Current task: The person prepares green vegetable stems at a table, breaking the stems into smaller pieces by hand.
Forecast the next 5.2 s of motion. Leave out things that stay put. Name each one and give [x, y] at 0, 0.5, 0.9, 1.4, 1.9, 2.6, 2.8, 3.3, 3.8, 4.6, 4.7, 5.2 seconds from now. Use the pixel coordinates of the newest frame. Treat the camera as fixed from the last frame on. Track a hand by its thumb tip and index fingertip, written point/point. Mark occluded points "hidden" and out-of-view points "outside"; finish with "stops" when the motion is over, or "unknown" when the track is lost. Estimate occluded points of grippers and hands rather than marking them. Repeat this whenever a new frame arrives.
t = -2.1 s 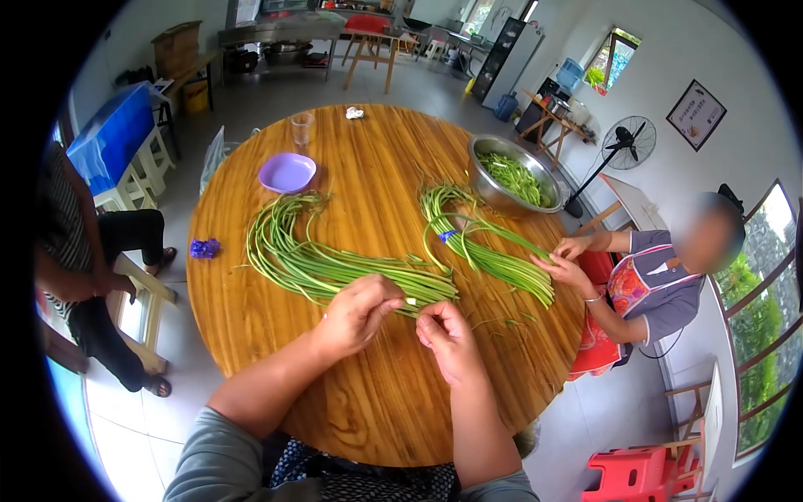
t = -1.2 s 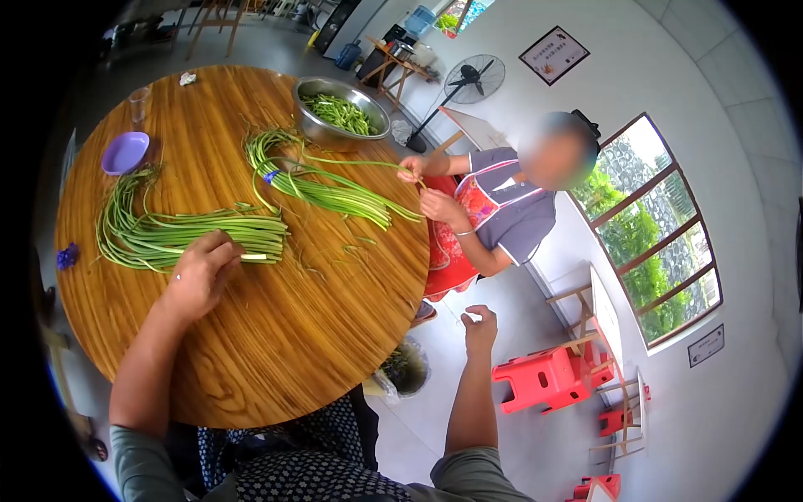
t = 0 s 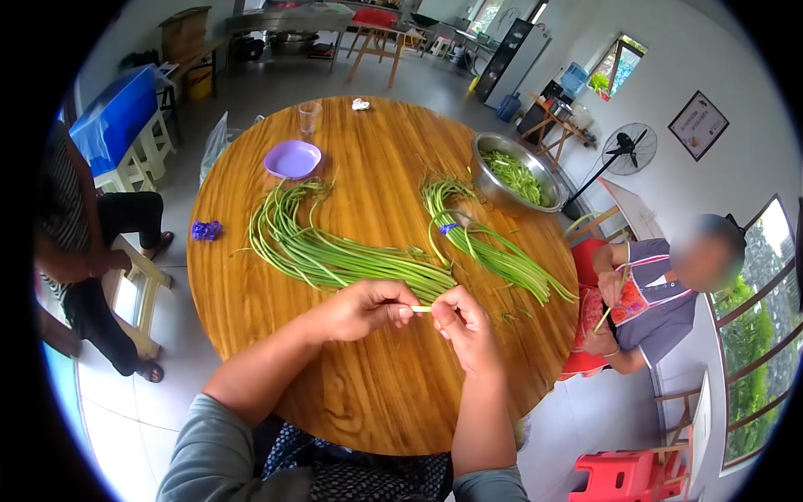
long green vegetable stem: [418, 309] [420, 312] [416, 306] [418, 300] [405, 272] [426, 311] [430, 312] [422, 314] [419, 308] stops
handful of short green stem pieces: hidden hidden [433, 311] [447, 326] [438, 318] hidden hidden hidden hidden [461, 307] [486, 314] [518, 330]
left hand: [410, 317]/[416, 315] [414, 319]/[418, 318] [413, 313]/[418, 314] [410, 307]/[413, 298] [398, 281]/[405, 273] [408, 313]/[420, 309] [413, 316]/[419, 310] [411, 319]/[412, 315] [414, 315]/[414, 313] [414, 307]/[414, 316] [414, 305]/[413, 313] [413, 307]/[410, 300]
right hand: [432, 306]/[434, 313] [435, 302]/[426, 310] [454, 296]/[447, 301] [452, 298]/[442, 302] [426, 316]/[429, 314] [574, 413]/[582, 415] [570, 385]/[568, 391] [430, 302]/[439, 318] [429, 307]/[431, 302] [481, 294]/[471, 303] [495, 291]/[486, 299] [433, 310]/[430, 309]

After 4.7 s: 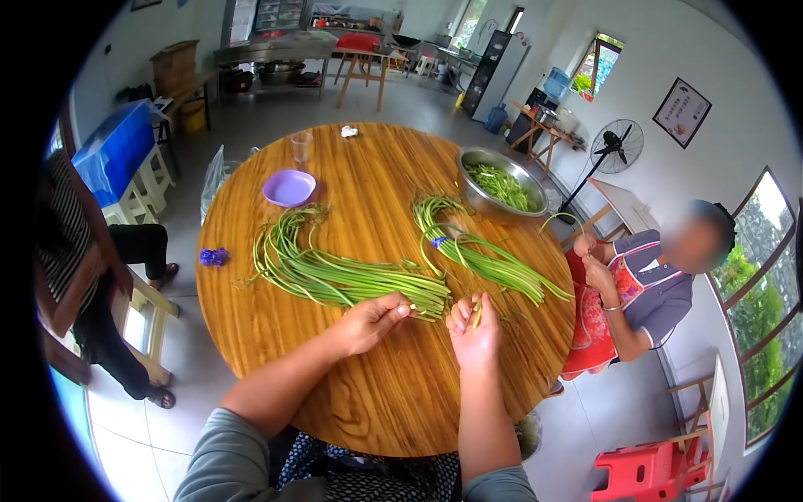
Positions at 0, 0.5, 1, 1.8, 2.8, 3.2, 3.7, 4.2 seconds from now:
long green vegetable stem: [410, 307] [413, 310] [385, 271] [433, 346] [352, 308] [358, 310] stops
handful of short green stem pieces: [477, 315] [508, 326] [541, 337] hidden hidden [492, 350] [523, 205] hidden
left hand: [407, 310]/[408, 319] [407, 312]/[404, 306] [380, 283]/[386, 278] [415, 347]/[419, 340] [417, 336]/[423, 336] [419, 342]/[423, 337] [419, 347]/[424, 340] [422, 354]/[425, 347]
right hand: [483, 293]/[475, 300] [426, 314]/[423, 313] [523, 326]/[520, 328] [506, 360]/[492, 365] [447, 320]/[437, 328] [508, 328]/[499, 331] [544, 177]/[544, 184] [469, 232]/[468, 226]

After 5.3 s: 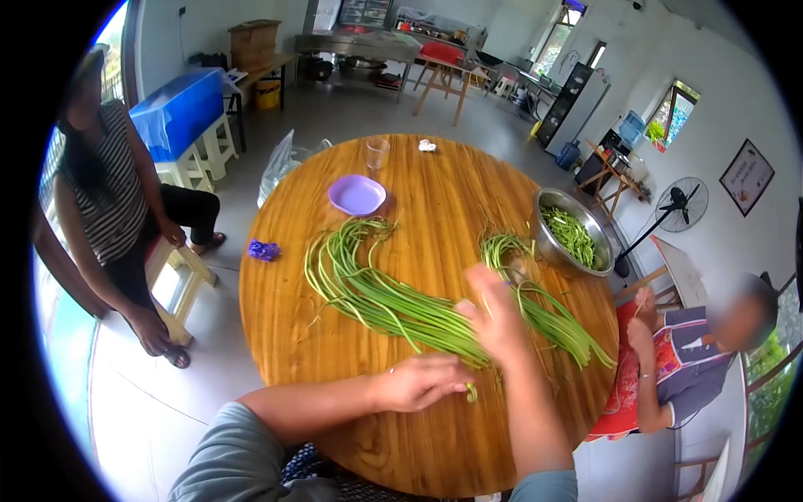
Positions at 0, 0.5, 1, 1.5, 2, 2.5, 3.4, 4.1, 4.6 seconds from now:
long green vegetable stem: [412, 341] hidden [286, 434] [298, 458] [339, 486] [373, 460] [400, 496] [394, 477] [391, 469]
right hand: [467, 303]/[478, 267] [415, 332]/[428, 300] [425, 441]/[404, 428] [405, 467]/[406, 467] [445, 488]/[447, 485] [571, 488]/[576, 488] outside/[429, 490] [404, 479]/[407, 469] [462, 458]/[460, 445]

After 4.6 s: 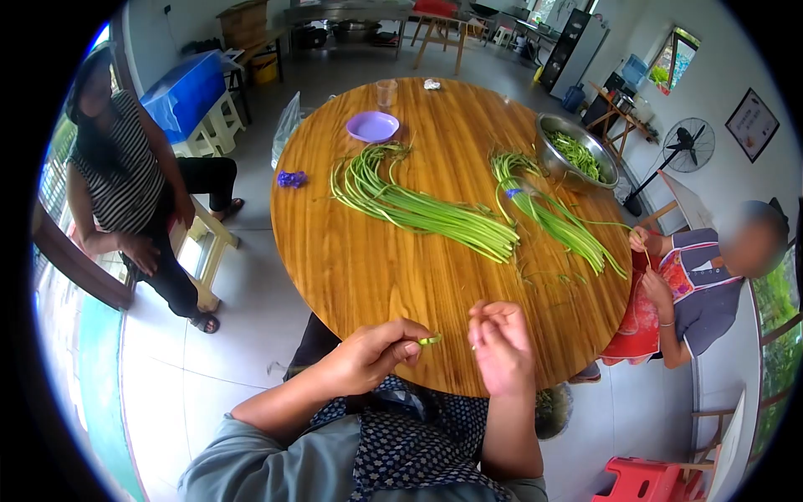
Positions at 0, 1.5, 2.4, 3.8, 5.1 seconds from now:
long green vegetable stem: [424, 341] [403, 337] [424, 360] [433, 335] [425, 331]
left hand: [416, 350]/[422, 343] [405, 344]/[404, 343] [413, 365]/[414, 363] [422, 343]/[424, 335] [420, 337]/[413, 330]
right hand: [491, 324]/[489, 311] [593, 405]/[598, 404] [433, 349]/[443, 358] [466, 324]/[452, 331] [435, 334]/[433, 335]

